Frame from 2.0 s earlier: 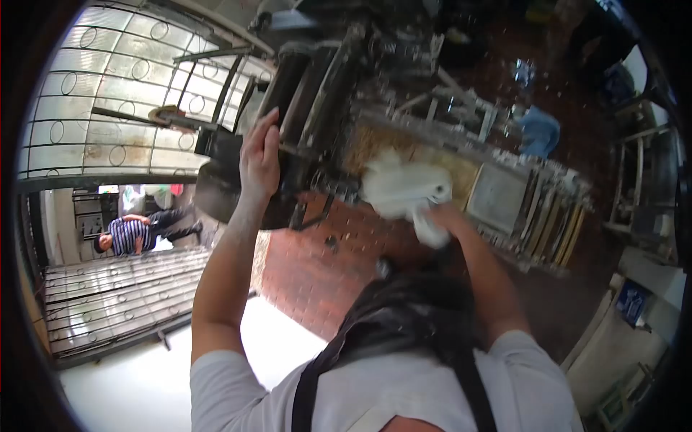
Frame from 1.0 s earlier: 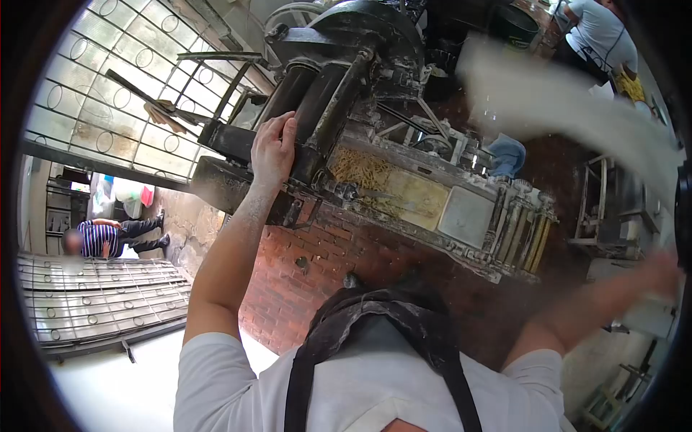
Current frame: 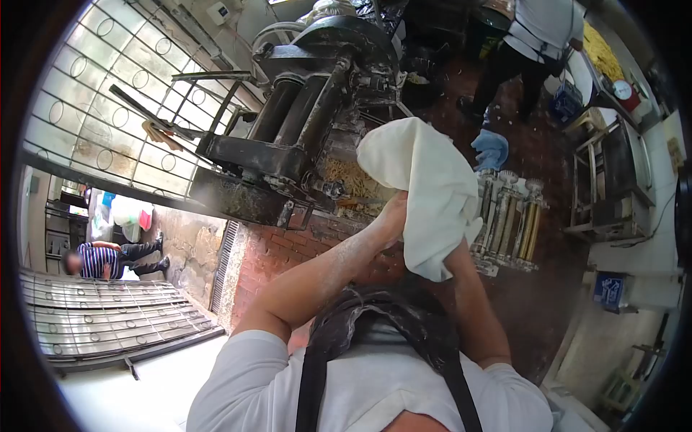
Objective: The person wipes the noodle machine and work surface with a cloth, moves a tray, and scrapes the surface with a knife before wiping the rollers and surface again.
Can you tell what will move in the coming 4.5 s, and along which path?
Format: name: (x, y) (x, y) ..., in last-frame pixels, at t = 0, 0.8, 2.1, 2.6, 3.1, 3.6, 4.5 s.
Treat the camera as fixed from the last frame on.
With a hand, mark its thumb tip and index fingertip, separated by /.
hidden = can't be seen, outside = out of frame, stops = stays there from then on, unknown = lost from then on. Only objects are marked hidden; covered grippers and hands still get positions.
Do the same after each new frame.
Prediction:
white cloth: (430, 189) (442, 234) hidden (567, 52) (416, 249) (338, 108) outside
left hand: (426, 185)/(434, 177) (415, 196)/(417, 187) (290, 120)/(276, 103) (280, 114)/(269, 103) (278, 118)/(270, 107) (269, 114)/(259, 103) (260, 116)/(249, 104)
right hand: (442, 212)/(429, 204) (486, 216)/(474, 222) (614, 75)/(614, 67) (579, 112)/(579, 103) (406, 202)/(397, 196) (389, 162)/(392, 157) outside

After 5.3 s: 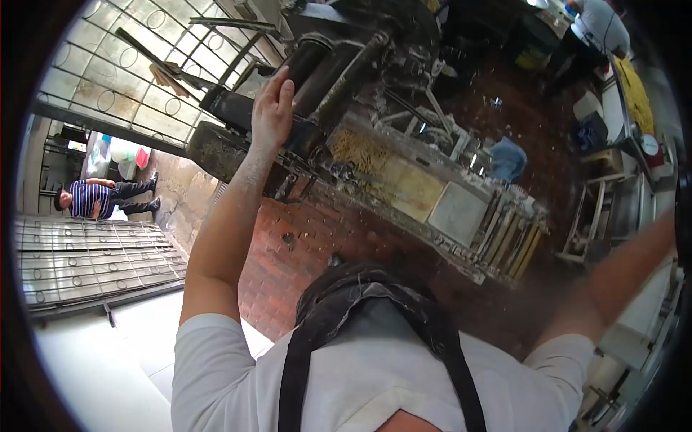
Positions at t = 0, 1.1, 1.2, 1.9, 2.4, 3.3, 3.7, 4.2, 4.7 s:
white cloth: hidden (302, 296) (317, 290) (319, 291) (340, 292) (503, 233) (339, 255) (348, 228) (359, 197)
left hand: (288, 79)/(286, 67) (246, 163)/(262, 152) (227, 211)/(245, 203) (264, 292)/(265, 289) (287, 298)/(287, 293) (299, 294)/(298, 288) (303, 295)/(302, 291) (339, 106)/(322, 120) (325, 103)/(320, 120)
right hand: (621, 117)/(628, 115) (313, 276)/(306, 270) (350, 268)/(348, 263) (347, 277)/(343, 272) (356, 303)/(349, 298) (499, 262)/(499, 258) (361, 270)/(358, 270) (609, 140)/(615, 129) (375, 193)/(375, 191)

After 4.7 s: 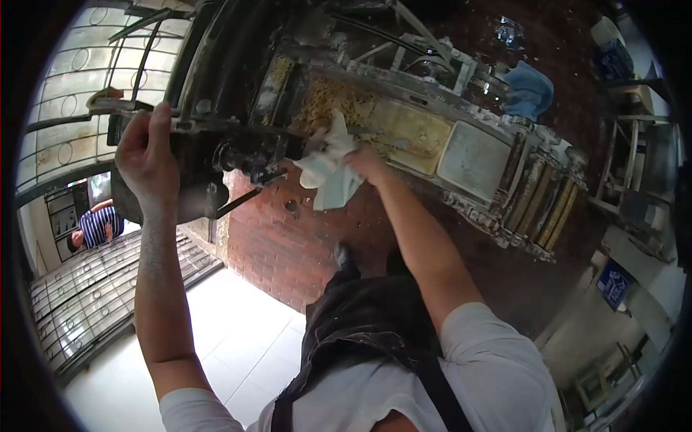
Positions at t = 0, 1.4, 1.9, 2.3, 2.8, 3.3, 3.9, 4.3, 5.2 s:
white cloth: (331, 167) (542, 90) (488, 163) (443, 213) (499, 194) hidden (283, 304) (322, 289) (306, 297)
left hand: (161, 104)/(164, 133) (159, 113)/(166, 121) (148, 126)/(152, 164) (143, 137)/(149, 168) unknown
right hand: (351, 159)/(352, 154) (523, 173)/(535, 164) unknown

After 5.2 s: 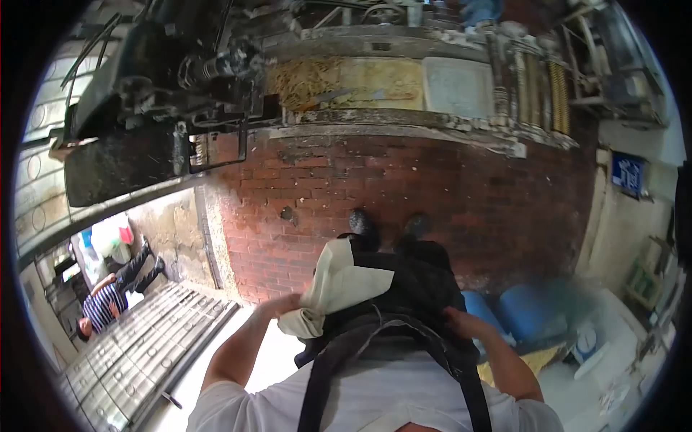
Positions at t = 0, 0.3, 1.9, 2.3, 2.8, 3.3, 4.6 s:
white cloth: (337, 285) (239, 193) (249, 139) (256, 135) (252, 132) (297, 152) (304, 162)
left hand: (309, 301)/(313, 297) (264, 197)/(253, 190) (249, 138)/(241, 136) (272, 139)/(266, 134) (280, 123)/(259, 120) (276, 159)/(271, 151) (295, 171)/(292, 164)
right hand: (448, 320)/(445, 312) (437, 146)/(434, 133) (410, 102)/(414, 100) stops

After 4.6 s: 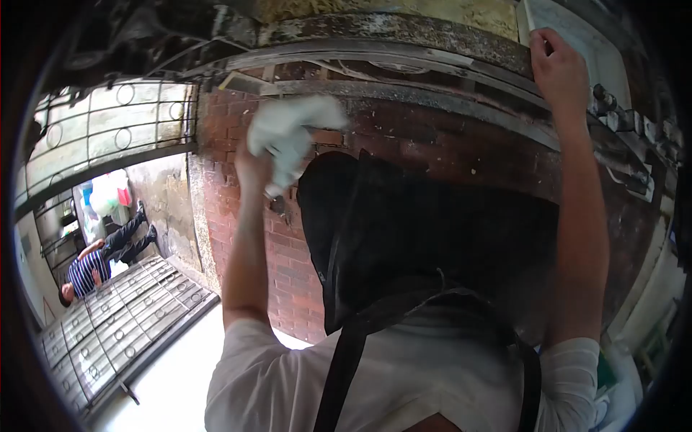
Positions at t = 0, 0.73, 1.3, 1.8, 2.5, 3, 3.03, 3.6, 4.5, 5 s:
white cloth: (287, 132) (491, 118) (437, 252) hidden hidden hidden hidden hidden hidden hidden
left hand: (268, 146)/(263, 133) (511, 124)/(502, 119) (457, 225)/(425, 219) unknown
right hand: (537, 33)/(536, 33) (545, 39)/(546, 47) (639, 332)/(645, 312) unknown

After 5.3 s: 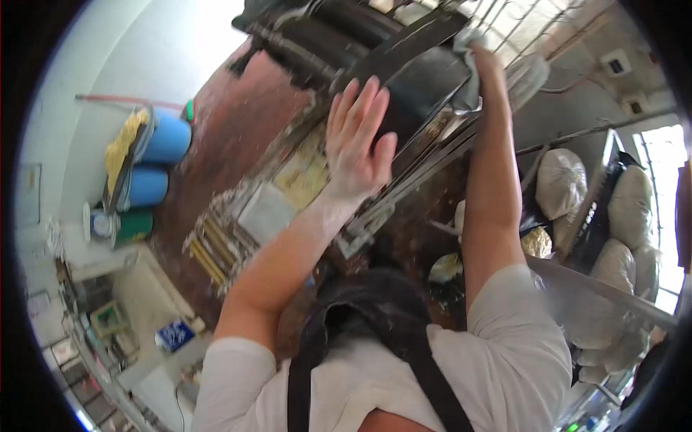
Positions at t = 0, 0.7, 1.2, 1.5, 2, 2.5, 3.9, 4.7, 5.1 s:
white cloth: (467, 63) (336, 223) (303, 217) (313, 192) (318, 204) (335, 250) (335, 201) (328, 200) (285, 193)
left hand: (391, 131)/(384, 89) (326, 212)/(338, 208) (295, 242)/(298, 238) (293, 244)/(297, 240) (315, 252)/(319, 250) (323, 261)/(326, 259) (313, 203)/(320, 202) (257, 147)/(256, 150) (255, 145)/(255, 150)
right hand: (469, 38)/(470, 45) (330, 213)/(337, 202) (308, 211)/(302, 204) (317, 194)/(314, 182) (324, 218)/(318, 202) (338, 255)/(334, 249) (350, 207)/(353, 193) (338, 189)/(332, 183) (295, 179)/(287, 172)

